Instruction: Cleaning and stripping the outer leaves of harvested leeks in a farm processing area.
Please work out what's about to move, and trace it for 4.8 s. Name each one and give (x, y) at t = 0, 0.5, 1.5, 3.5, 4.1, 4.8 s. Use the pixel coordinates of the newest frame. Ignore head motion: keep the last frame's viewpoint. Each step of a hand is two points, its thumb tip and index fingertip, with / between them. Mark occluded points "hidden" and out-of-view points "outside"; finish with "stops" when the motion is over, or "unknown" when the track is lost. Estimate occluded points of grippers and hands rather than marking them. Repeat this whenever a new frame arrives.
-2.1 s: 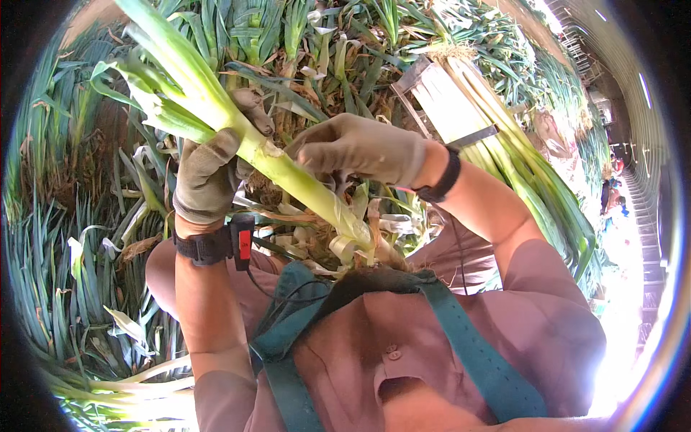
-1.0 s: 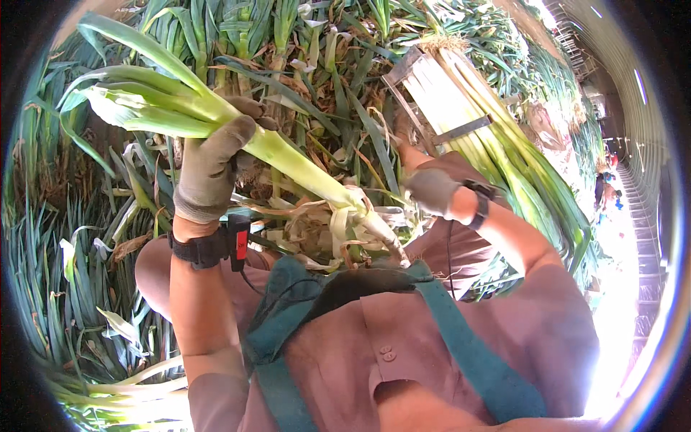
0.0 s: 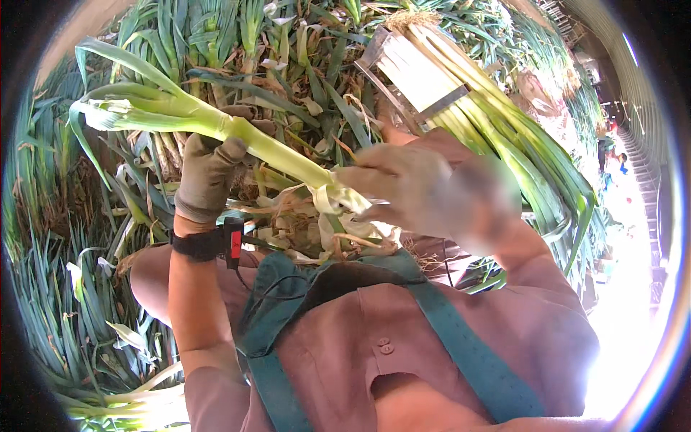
leek with a long drooping leaf: (254, 140) (226, 133) (216, 140) (179, 259) (187, 250) (232, 264)
left hand: (243, 134)/(246, 115) (206, 117)/(198, 121) (186, 123)/(185, 135) (162, 280)/(143, 279) (166, 289)/(147, 283) (226, 328)/(209, 347)
right hand: (368, 211)/(352, 184) (427, 255)/(411, 244) (314, 113)/(329, 109) (181, 170)/(194, 145) (249, 194)/(234, 181) (315, 104)/(305, 108)

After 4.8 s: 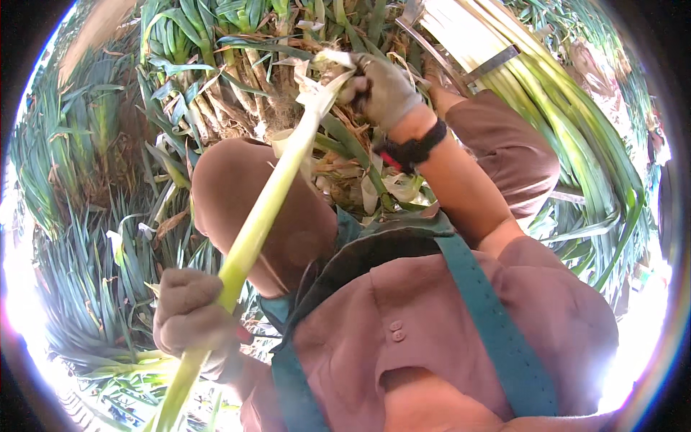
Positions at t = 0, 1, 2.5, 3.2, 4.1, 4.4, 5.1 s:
leek with a long drooping leaf: (250, 240) (213, 264) (191, 265) (172, 252) (188, 192) (190, 197) (184, 117)
long leek with upright leaves: hidden hidden hidden (274, 38) (285, 34) (328, 23) (270, 118)
left hand: (246, 303)/(224, 323) (164, 342)/(159, 332) (107, 360)/(123, 339) (77, 301)/(104, 306) (132, 198)/(146, 213) (137, 201)/(153, 218) (228, 90)/(220, 76)
right hand: (338, 66)/(327, 72) (338, 194)/(322, 183) (274, 198)/(268, 183) (352, 84)/(355, 63) (276, 49)/(293, 46) (311, 13)/(308, 20) (306, 154)/(319, 125)

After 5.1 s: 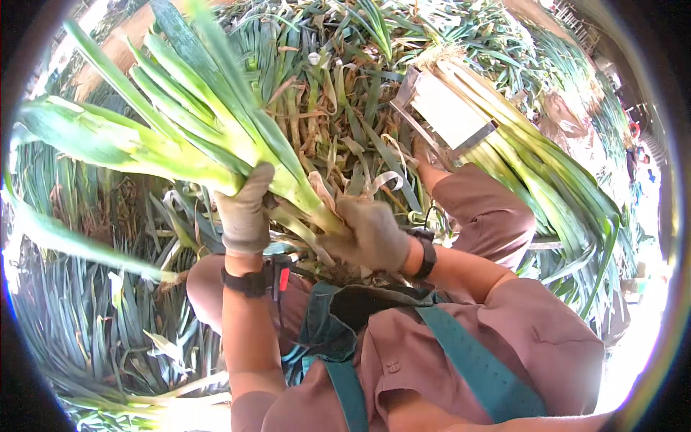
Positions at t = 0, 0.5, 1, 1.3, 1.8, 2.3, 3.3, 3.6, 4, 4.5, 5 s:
leek with a long drooping leaf: (221, 178) (220, 192) (214, 207) (223, 199) (238, 198) (184, 202) (244, 207) (235, 211) (261, 203) (263, 196) (261, 205)
long leek with upright leaves: (297, 192) (271, 189) (270, 201) (274, 195) (278, 148) (311, 147) (263, 186) (266, 197) (284, 181) (293, 184) (321, 143)
left hand: (264, 162)/(255, 147) (255, 176)/(252, 168) (248, 186)/(245, 176) (255, 177)/(249, 167) (271, 183)/(264, 180) (192, 171)/(214, 179) (218, 169)/(228, 149) (219, 174)/(226, 164) (242, 154)/(249, 140) (250, 141)/(254, 138) (266, 150)/(266, 134)
right hand: (325, 226)/(337, 202) (287, 195)/(291, 182) (373, 227)/(375, 195) (334, 261)/(324, 242) (305, 182)/(310, 183) (355, 197)/(347, 204) (272, 205)/(278, 181) (284, 213)/(281, 185) (364, 234)/(360, 219) (449, 271)/(441, 255) (366, 198)/(344, 221)

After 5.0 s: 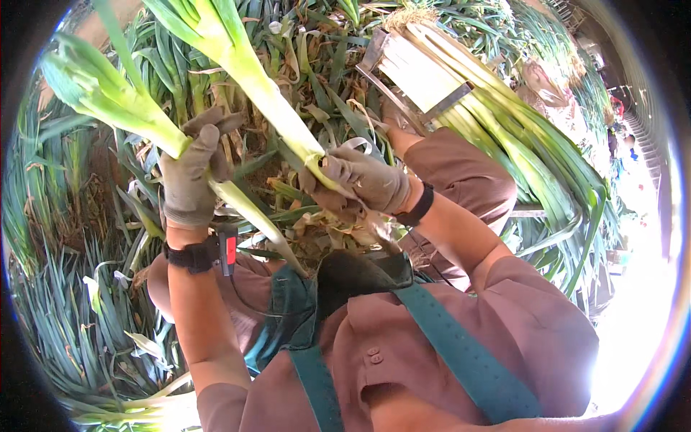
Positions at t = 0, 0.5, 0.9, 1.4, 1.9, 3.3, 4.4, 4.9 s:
leek with a long drooping leaf: (216, 181) (235, 169) (232, 178) (243, 177) (243, 178) (123, 167) (116, 421) (146, 396)
long leek with upright leaves: (275, 108) (257, 143) (258, 155) (265, 146) (265, 148) (161, 167) outside (158, 405)
left hand: (216, 121)/(218, 105) (239, 116)/(239, 109) (240, 135)/(239, 110) (254, 127)/(248, 126) (253, 123)/(245, 126) (88, 105)/(91, 112) unknown
right hand: (327, 165)/(306, 192) (297, 186)/(301, 160) (367, 210)/(373, 200) (294, 189)/(312, 172) (290, 181)/(304, 161) (350, 264)/(347, 241) (359, 220)/(367, 201) (325, 166)/(326, 144)

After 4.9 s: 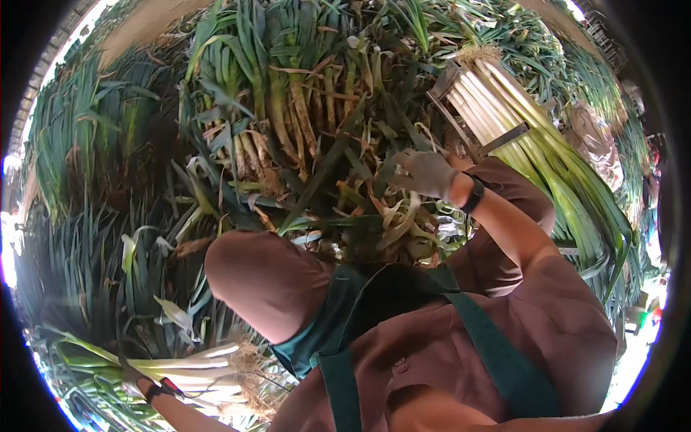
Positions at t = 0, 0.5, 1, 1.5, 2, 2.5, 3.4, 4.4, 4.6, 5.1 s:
leek with a long drooping leaf: (151, 363) (119, 334) stops
long leek with upright leaves: (162, 375) (129, 355) stops
thick leek with broad leaves: (297, 97) (301, 90) (323, 79) (372, 169) (356, 181) (345, 140) (388, 111) (343, 176) (346, 176) (343, 194)
left hand: (106, 346)/(103, 343) (195, 171)/(194, 150) (253, 138)/(257, 137) (337, 139)/(335, 134) (326, 164)/(320, 152) (306, 122)/(295, 109) (280, 229)/(277, 219) (312, 147)/(301, 134) (313, 144)/(301, 130) (293, 150)/(318, 133)
right hand: (392, 180)/(394, 160) (297, 130)/(309, 128) (322, 125)/(331, 127) (385, 215)/(400, 193) (418, 233)/(418, 214) (373, 238)/(361, 221) (406, 185)/(406, 164) (465, 210)/(469, 190) (437, 201)/(445, 166) (400, 233)/(394, 231)

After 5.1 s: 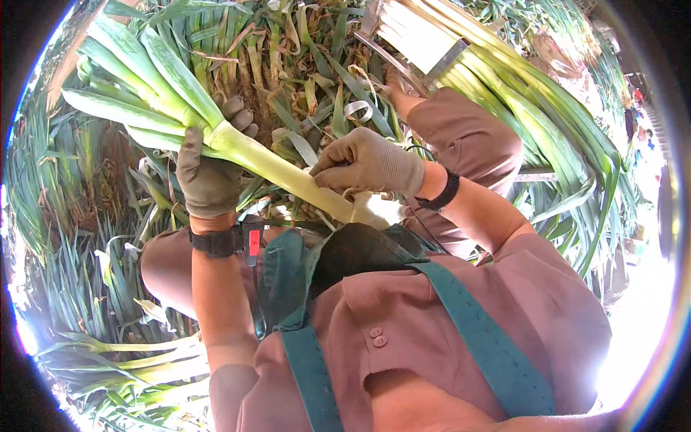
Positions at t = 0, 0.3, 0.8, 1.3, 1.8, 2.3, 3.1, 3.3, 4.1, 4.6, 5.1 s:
thick leek with broad leaves: (246, 153) (239, 166) (242, 172) (170, 123) (181, 176) (160, 195) outside hidden hidden hidden hidden
leek with a folded leaf: hidden hidden hidden hidden hidden hidden hidden (202, 96) (208, 81) (221, 66) (235, 131)
left hand: (187, 126)/(217, 101) (172, 144)/(213, 101) (172, 155)/(223, 110) (108, 74)/(124, 62) (109, 136)/(113, 140) (87, 209)/(90, 211) outside (173, 430)/(171, 425) (142, 146)/(151, 137) (149, 138)/(157, 132) (206, 103)/(209, 103)
right hand: (321, 180)/(319, 180) (328, 196)/(323, 189) (343, 204)/(330, 198) (242, 197)/(229, 157) (281, 227)/(296, 195) (435, 149)/(432, 135) (325, 155)/(329, 144) (326, 155)/(326, 144) (221, 111)/(230, 107) (240, 114)/(248, 111) (314, 204)/(315, 177)

